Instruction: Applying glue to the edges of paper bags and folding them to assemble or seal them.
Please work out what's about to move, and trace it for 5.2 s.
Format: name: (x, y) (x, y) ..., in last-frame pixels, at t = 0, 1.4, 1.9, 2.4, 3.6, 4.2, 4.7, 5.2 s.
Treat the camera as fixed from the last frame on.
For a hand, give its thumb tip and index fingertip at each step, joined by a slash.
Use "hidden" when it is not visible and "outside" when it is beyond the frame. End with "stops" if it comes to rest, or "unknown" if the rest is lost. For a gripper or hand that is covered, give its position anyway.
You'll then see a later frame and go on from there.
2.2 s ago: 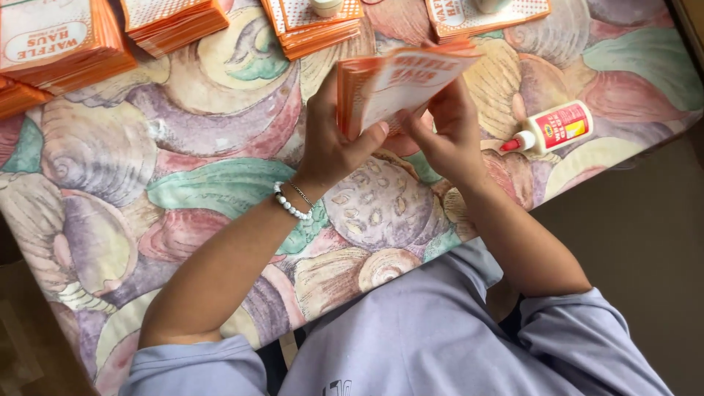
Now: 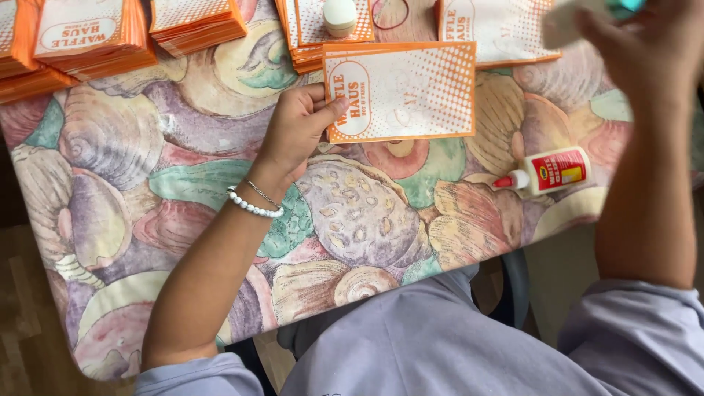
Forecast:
bunch of orange-and-white paper bags: (400, 91) hidden (505, 30) (510, 32) (510, 27) (506, 39) (505, 28) (505, 28)
white bottle with teal cap: (583, 18) (613, 75) (613, 75) (613, 75) (649, 27) (584, 19) (507, 9) (507, 9)

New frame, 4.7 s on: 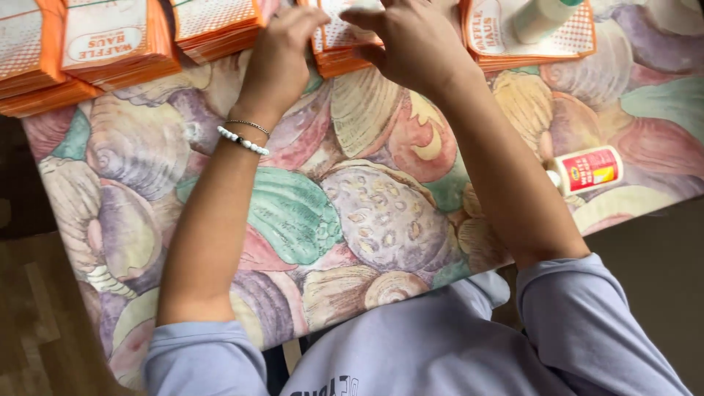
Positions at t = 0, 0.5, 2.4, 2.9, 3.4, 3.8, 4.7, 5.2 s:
small white round jar: (361, 22) (362, 25) hidden hidden (345, 37) (377, 51) stops
bunch of orange-and-white paper bags: hidden hidden (323, 38) (323, 40) (312, 39) (293, 36) (417, 129) (404, 132)
left hand: (295, 39)/(328, 21) (309, 39)/(330, 35) (325, 43)/(327, 31) (325, 35)/(330, 39) outside/(277, 24) outside/(297, 9) (379, 101)/(361, 95) (395, 114)/(388, 93)
right hand: (360, 44)/(345, 14) (365, 47)/(347, 11) (356, 41)/(354, 35) unknown

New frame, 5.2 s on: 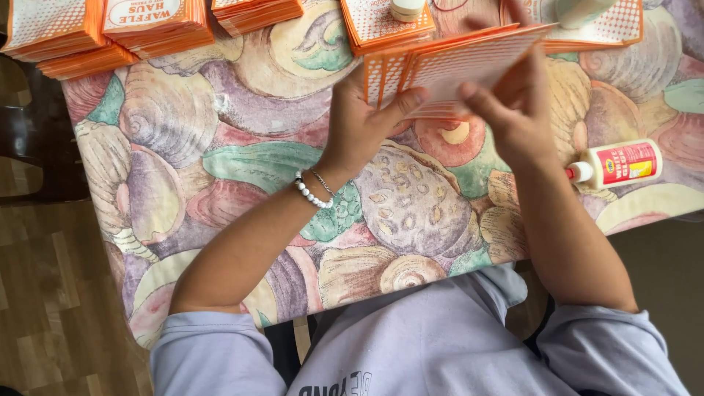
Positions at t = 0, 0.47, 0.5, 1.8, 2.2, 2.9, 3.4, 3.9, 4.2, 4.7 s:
bunch of orange-and-white paper bags: (451, 70) (475, 143) (480, 140) (496, 88) (477, 93) (488, 93) stops
single Waffle Haus paper bag: hidden hidden hidden hidden (462, 91) (474, 91) (470, 103) (474, 122) (476, 123) (480, 129)
left hand: (424, 92)/(418, 71) (465, 113)/(468, 106) (470, 109)/(475, 106) (467, 105)/(439, 53) (435, 130)/(447, 102) (441, 138)/(448, 97) (465, 111)/(472, 100) (463, 112)/(448, 122) (458, 116)/(465, 119) (438, 172)/(455, 153)
right hand: (460, 93)/(507, 3) (476, 100)/(490, 105) (483, 94)/(496, 102) (497, 89)/(508, 79) (491, 114)/(539, 76) (506, 124)/(525, 115) (488, 154)/(509, 164) (540, 153)/(553, 168) (534, 156)/(538, 159) (600, 189)/(624, 137)

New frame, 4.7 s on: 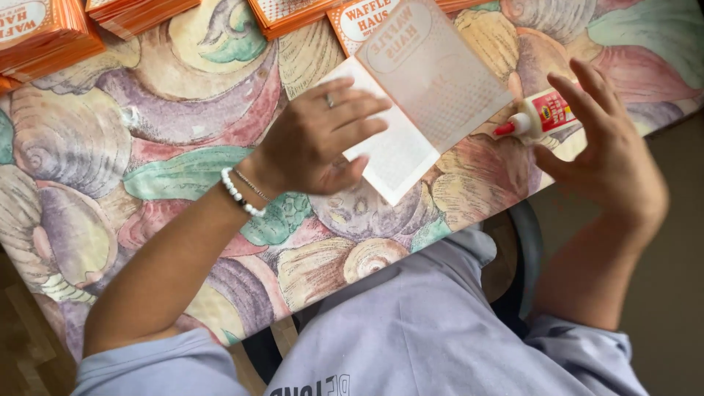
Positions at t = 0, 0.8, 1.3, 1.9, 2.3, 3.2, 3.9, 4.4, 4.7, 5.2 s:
single Waffle Haus paper bag: (405, 99) (418, 105) (419, 102) (424, 102) (421, 107) stops
white glue bottle with red tip: (544, 113) (680, 94) (536, 151) (450, 176) (444, 183) (432, 188) (495, 159) (514, 151) (494, 162) (521, 148)
left hand: (371, 152)/(386, 128) (387, 172)/(428, 115) (387, 177)/(435, 129) (391, 178)/(438, 145) stops
right hand: (539, 139)/(552, 82) (663, 117)/(687, 97) (530, 159)/(544, 129) (425, 179)/(447, 157) (432, 190)/(498, 174) (427, 190)/(490, 179) (489, 151)/(549, 163) (505, 142)/(564, 155) (492, 154)/(545, 163) (512, 139)/(564, 147)

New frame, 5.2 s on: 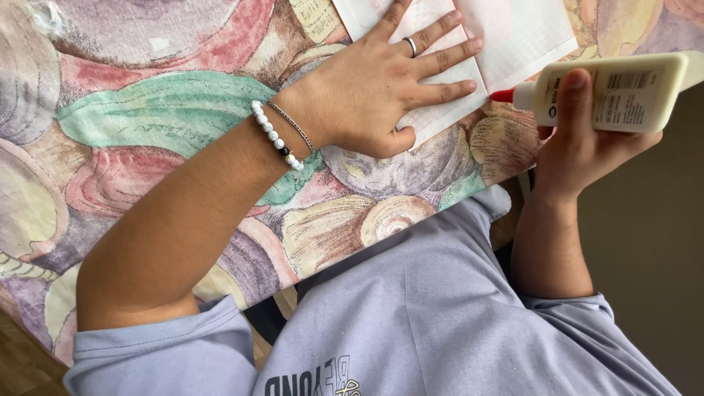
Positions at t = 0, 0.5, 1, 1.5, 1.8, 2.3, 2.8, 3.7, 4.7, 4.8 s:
single Waffle Haus paper bag: (464, 40) (466, 41) (449, 51) (490, 28) (486, 25) (487, 42) (483, 47) (488, 47) stops
white glue bottle with red tip: (602, 96) (584, 105) outside outside (666, 109) (545, 143) (547, 147) (587, 132) (669, 106) (670, 103)
left hand: (416, 136)/(478, 86) (419, 130)/(480, 85) (427, 133)/(522, 79) (495, 103)/(540, 67) (488, 116)/(522, 71) (455, 129)/(492, 84) stops
right hand: (569, 82)/(634, 94) (568, 89)/(628, 101) outside/(678, 80) outside/(699, 92) (625, 101)/(673, 89) (494, 142)/(588, 146) (507, 142)/(590, 152) (554, 122)/(637, 130) (646, 92)/(690, 113) (652, 90)/(687, 110)

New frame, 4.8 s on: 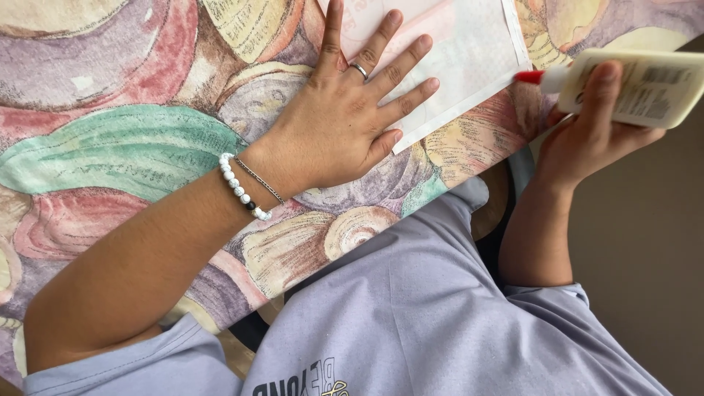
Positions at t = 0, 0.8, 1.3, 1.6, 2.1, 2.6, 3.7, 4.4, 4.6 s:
single Waffle Haus paper bag: (431, 46) (429, 43) (426, 62) (432, 68) (482, 124) (425, 183) (440, 110) (429, 118) (400, 97)
white glue bottle with red tip: (625, 88) (658, 61) (659, 16) outside stops
left hand: (406, 137)/(441, 84) (403, 135)/(435, 85) (406, 156)/(421, 128) (404, 151)/(421, 126) (327, 85)/(337, 88) (408, 125)/(409, 133) (392, 68)/(401, 52) (395, 79)/(396, 57) (375, 70)/(376, 44)
right hand: (609, 73)/(647, 90) (668, 39)/(643, 61) unknown

